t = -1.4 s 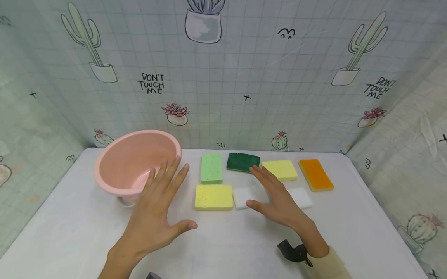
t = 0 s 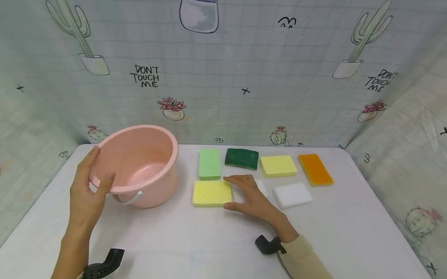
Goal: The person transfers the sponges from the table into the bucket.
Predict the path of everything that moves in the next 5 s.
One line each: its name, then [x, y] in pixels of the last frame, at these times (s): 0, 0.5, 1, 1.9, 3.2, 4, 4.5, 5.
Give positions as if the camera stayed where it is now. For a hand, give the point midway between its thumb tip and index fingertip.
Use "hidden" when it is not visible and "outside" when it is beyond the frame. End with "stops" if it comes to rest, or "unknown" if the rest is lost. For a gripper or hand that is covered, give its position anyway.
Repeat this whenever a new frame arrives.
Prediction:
large yellow sponge: [212, 193] [212, 193] [214, 195] [210, 197] [198, 163] [154, 157] [137, 157] [128, 163]
right hand: [223, 194] [224, 195] [224, 197] [222, 199] [215, 170] [172, 161] [154, 159] [142, 163]

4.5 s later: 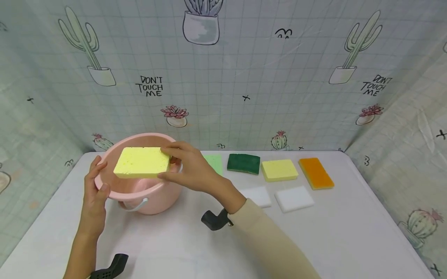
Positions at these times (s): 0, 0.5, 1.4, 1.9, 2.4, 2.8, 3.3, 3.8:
large yellow sponge: [142, 162] [134, 168] [131, 173] [140, 187] stops
right hand: [159, 164] [148, 168] [143, 172] [146, 161] [162, 161] [186, 164] [203, 168] [208, 170]

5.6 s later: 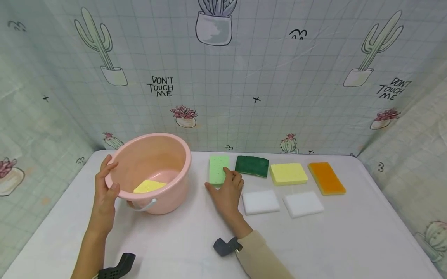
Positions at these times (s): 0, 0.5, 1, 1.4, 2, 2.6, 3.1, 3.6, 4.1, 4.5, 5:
light green sponge: [219, 170] [219, 169] [215, 167] [212, 155] [195, 138] [164, 142] [144, 157] [143, 159] [143, 158] [145, 157] [157, 178]
right hand: [214, 176] [215, 176] [215, 174] [214, 163] [201, 149] [175, 155] [154, 165] [151, 164] [153, 162] [154, 161] [157, 159]

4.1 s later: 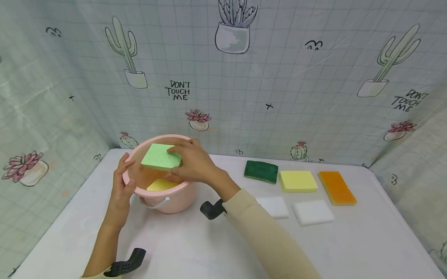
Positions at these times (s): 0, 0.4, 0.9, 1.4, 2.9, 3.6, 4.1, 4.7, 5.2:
light green sponge: [161, 157] [162, 156] [172, 177] stops
right hand: [168, 161] [169, 161] [172, 159] [183, 159] [281, 174] [308, 176] [312, 179] [314, 191] [314, 206]

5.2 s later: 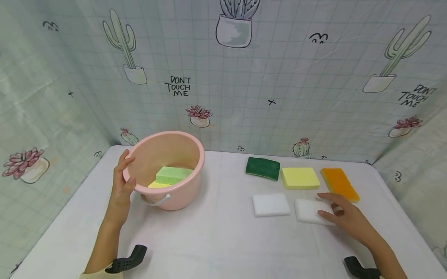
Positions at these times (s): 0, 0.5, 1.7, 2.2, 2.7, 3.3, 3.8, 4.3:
white sponge: [315, 212] [313, 212] [281, 175] [254, 166] [234, 160] [203, 154] [179, 151] [168, 151]
right hand: [317, 205] [319, 215] [293, 182] [266, 174] [246, 167] [216, 160] [192, 154] [179, 153]

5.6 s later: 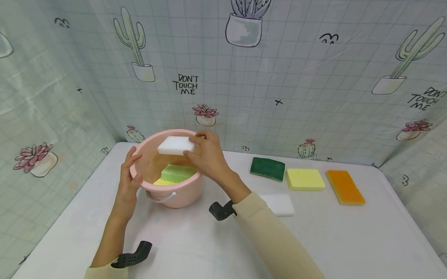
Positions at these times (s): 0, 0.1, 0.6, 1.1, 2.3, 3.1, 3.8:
white sponge: [177, 146] [177, 146] [180, 162] [180, 162] [179, 168] stops
right hand: [186, 146] [186, 146] [185, 150] [186, 154] [189, 154] [241, 164] [294, 173]

